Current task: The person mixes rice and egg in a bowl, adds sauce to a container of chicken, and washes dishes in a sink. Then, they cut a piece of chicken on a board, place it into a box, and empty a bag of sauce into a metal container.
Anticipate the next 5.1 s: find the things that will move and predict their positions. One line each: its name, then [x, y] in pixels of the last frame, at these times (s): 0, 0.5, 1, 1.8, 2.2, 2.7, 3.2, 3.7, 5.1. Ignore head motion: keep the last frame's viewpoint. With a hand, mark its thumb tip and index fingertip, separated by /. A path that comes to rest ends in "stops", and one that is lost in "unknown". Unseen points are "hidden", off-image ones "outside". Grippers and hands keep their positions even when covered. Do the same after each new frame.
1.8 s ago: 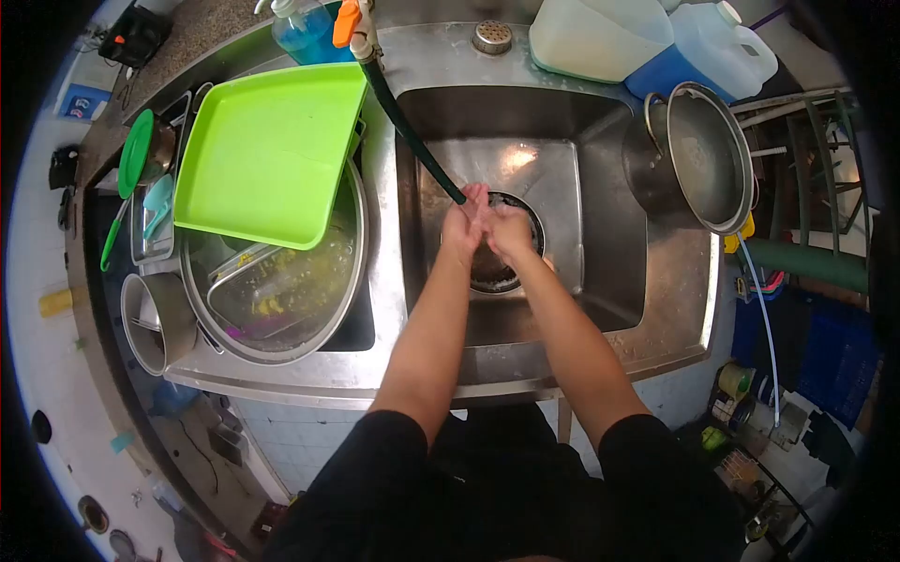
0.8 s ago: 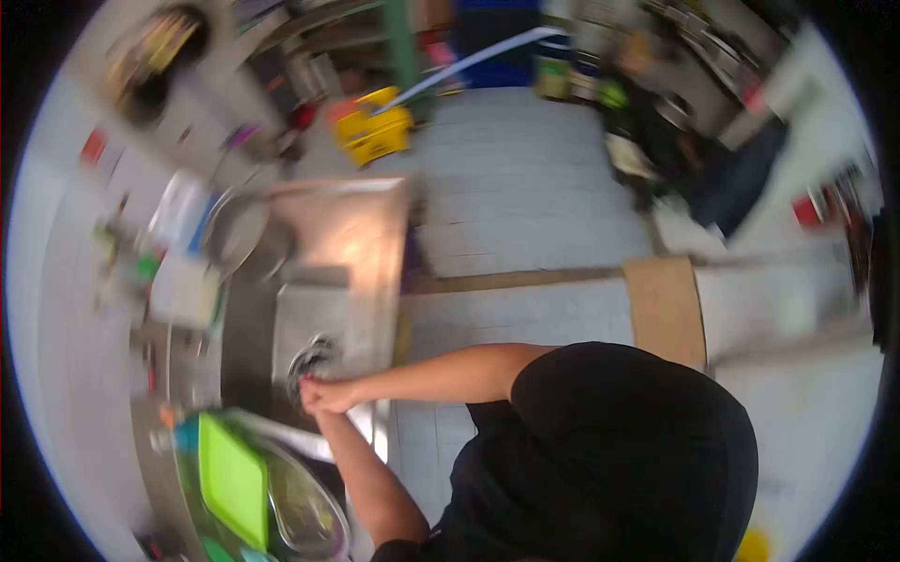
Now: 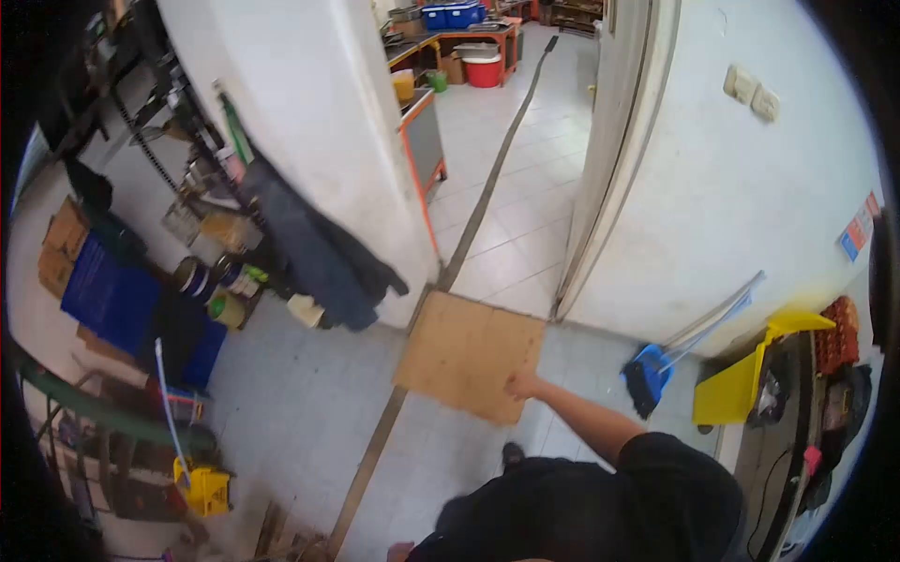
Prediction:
left hand: [410, 528]/[403, 529] [419, 332]/[412, 335] [461, 148]/[459, 152] [449, 72]/[448, 75] [425, 69]/[424, 72] [387, 59]/[384, 63] [309, 85]/[309, 95] [289, 103]/[290, 106] [280, 105]/[283, 115]
right hand: [501, 391]/[503, 387] [527, 265]/[530, 269] [555, 190]/[556, 196] [511, 88]/[513, 93] [475, 75]/[476, 78] [381, 70]/[380, 73] [316, 86]/[315, 88] [295, 93]/[297, 95] [260, 117]/[257, 119]

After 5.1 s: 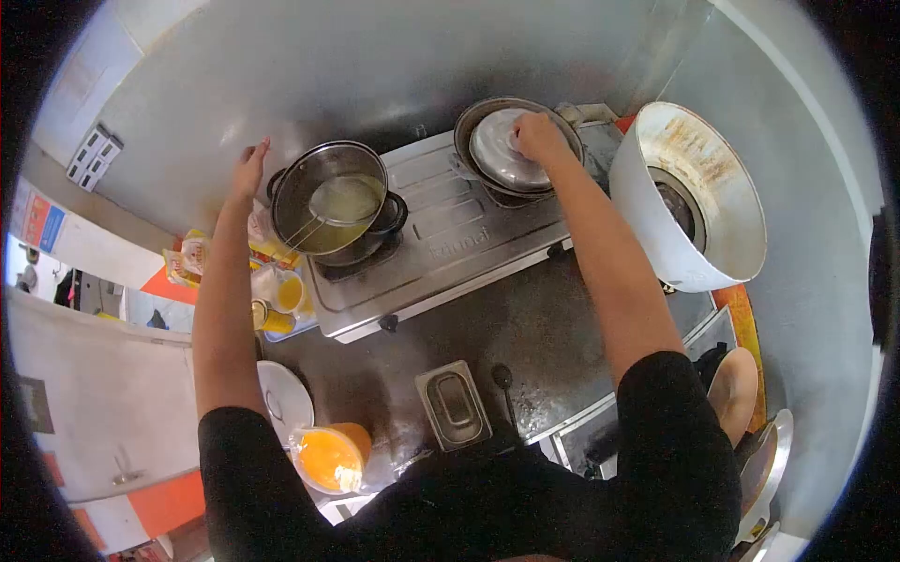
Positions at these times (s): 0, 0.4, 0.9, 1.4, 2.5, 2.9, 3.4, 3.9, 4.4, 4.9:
metal lid with black knob: [512, 149] [585, 307] [606, 330] stops
clear plastic sauce bag: hidden [524, 156] [524, 156] [524, 156] [518, 147] [551, 168] [487, 360] [472, 388] [489, 370] [481, 364]
black-handled scissors: [412, 461] [412, 461] [412, 461] [412, 461] [412, 461] [412, 461] [412, 461] [412, 461] [415, 460] [554, 402]
small rectangular steel container: [454, 405] [454, 405] [454, 405] [454, 405] [454, 405] [453, 405] [416, 395] stops
left hand: [267, 141]/[265, 150] [202, 234]/[207, 224] [268, 443]/[263, 430] [289, 481]/[284, 470] [413, 484]/[407, 475] [440, 422]/[427, 420] [434, 409]/[411, 386] [467, 353]/[467, 351] [491, 347]/[487, 340] [500, 340]/[498, 335]
right hand: [519, 134]/[519, 128] [598, 302]/[601, 291] [558, 250]/[564, 252] [569, 187]/[568, 196] [552, 86]/[557, 98] [591, 56]/[605, 77] [522, 298]/[541, 297] [490, 402]/[501, 394] [432, 458]/[432, 452] [575, 426]/[569, 402]

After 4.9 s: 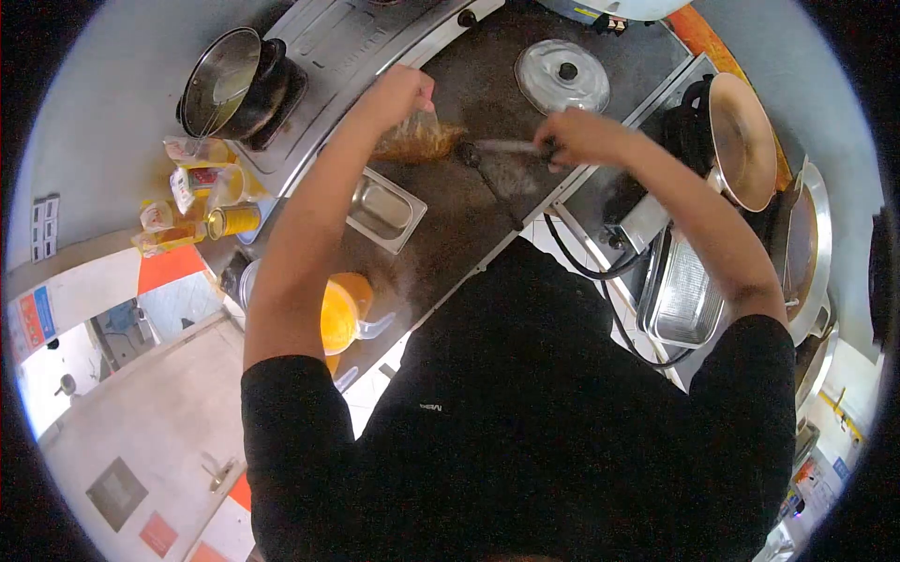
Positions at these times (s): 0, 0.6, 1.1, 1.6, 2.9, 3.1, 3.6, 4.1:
clear plastic sauce bag: [418, 136] [419, 113] [415, 111] [417, 110] [418, 110] [417, 109] [414, 107] [426, 98]
black-handled scissors: [517, 146] [459, 78] [434, 83] [425, 86] [402, 78] [400, 77] [459, 52] [490, 104]
left hand: [427, 105]/[423, 100] [437, 74]/[433, 71] [428, 59]/[425, 62] [430, 52]/[426, 53] [364, 86]/[357, 82] [365, 83]/[363, 82] [370, 100]/[365, 101] [407, 69]/[402, 88]
right hand: [556, 169]/[537, 143] [467, 97]/[455, 80] [444, 96]/[433, 84] [425, 100]/[416, 86] [406, 89]/[411, 74] [396, 88]/[413, 70] [463, 64]/[473, 63] [488, 137]/[495, 137]

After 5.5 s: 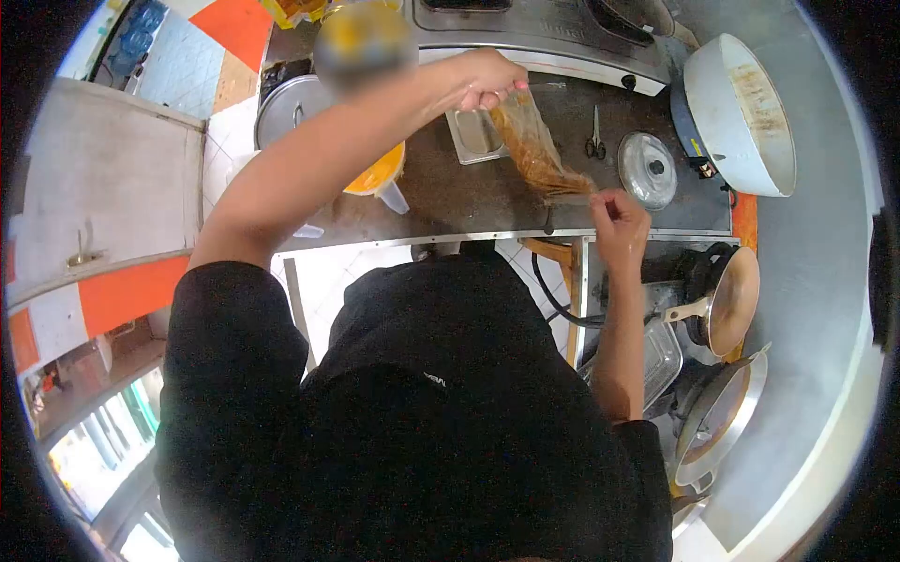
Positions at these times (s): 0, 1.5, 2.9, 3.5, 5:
clear plastic sauce bag: [536, 152] [575, 104] [551, 97] [551, 97] hidden
small rectangular steel container: [478, 133] [478, 133] [502, 194] [494, 480] outside
black spoon: [548, 216] [548, 216] [523, 211] [483, 513] outside
left hand: [528, 82]/[517, 89] [547, 53]/[528, 48] [474, 232]/[475, 220] [455, 486]/[464, 478] outside
right hand: [596, 199]/[599, 203] [639, 112]/[646, 114] [558, 244]/[558, 233] [475, 539]/[484, 538] outside

